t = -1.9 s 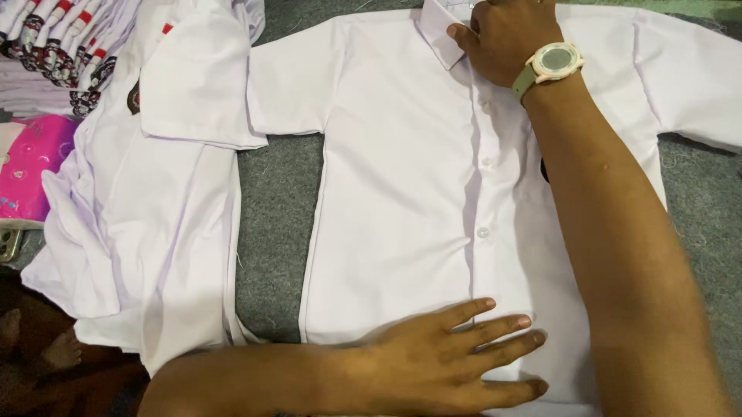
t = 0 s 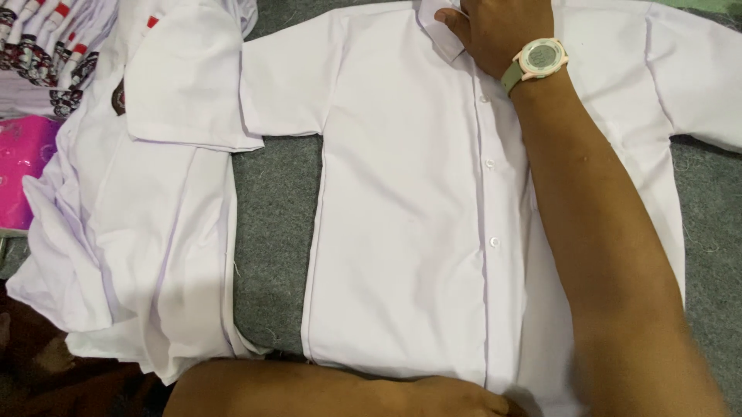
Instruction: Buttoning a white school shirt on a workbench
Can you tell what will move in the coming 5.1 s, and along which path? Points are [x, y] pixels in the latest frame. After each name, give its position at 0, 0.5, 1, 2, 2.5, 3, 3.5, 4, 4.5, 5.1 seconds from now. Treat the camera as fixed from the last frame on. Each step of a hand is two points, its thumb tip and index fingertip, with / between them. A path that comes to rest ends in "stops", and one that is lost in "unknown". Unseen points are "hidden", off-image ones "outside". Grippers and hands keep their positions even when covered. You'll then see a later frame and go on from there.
white short-sleeved school shirt with pocket badge: [492, 211] [481, 203] [483, 203] [489, 204] [494, 201] [496, 198] [494, 196] [499, 195] [503, 191] [500, 197]
right hand: [441, 9]/[481, 21] outside outside outside outside outside outside outside [692, 61]/[713, 47] [719, 49]/[732, 26]

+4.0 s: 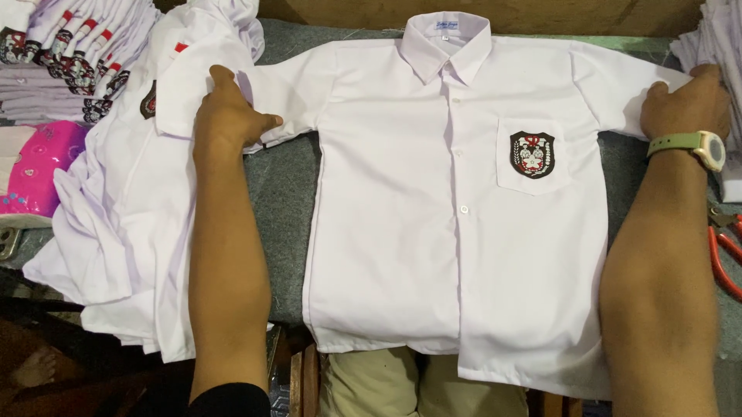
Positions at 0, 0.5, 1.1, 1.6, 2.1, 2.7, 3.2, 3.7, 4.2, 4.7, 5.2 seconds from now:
left hand: [278, 117]/[229, 81] [304, 82]/[287, 67] [314, 77]/[303, 39] [311, 76]/[298, 61] [335, 81]/[328, 54] [366, 76]/[358, 40] [466, 58]/[458, 49] [426, 36]/[413, 8] [435, 24]/[434, 24] [427, 34]/[429, 9] [425, 56]/[428, 4]
right hand: [663, 86]/[691, 75] [591, 78]/[606, 70] [608, 69]/[615, 55] [611, 83]/[614, 82] [580, 79]/[581, 56] [551, 90]/[556, 68] [549, 92]/[555, 71] [528, 17]/[540, 34] [487, 35]/[495, 26] [476, 36]/[473, 21] [467, 47]/[477, 10]

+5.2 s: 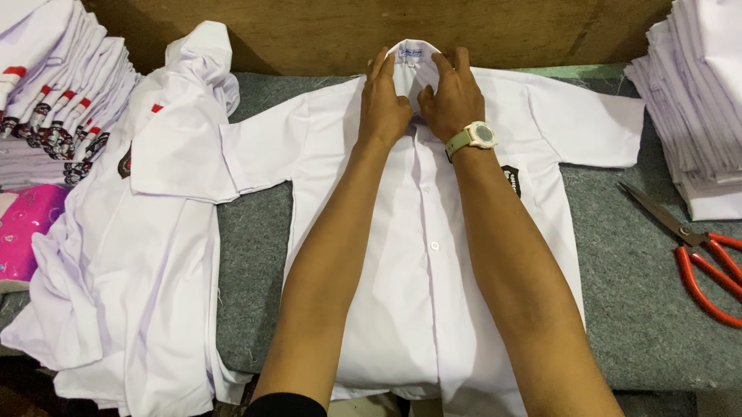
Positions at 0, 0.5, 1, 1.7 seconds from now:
left hand: [392, 100]/[390, 54] [393, 105]/[394, 53] [385, 92]/[404, 65] [371, 80]/[391, 67]
right hand: [429, 91]/[434, 57] [435, 99]/[435, 58] [443, 91]/[426, 63] [453, 84]/[438, 69]

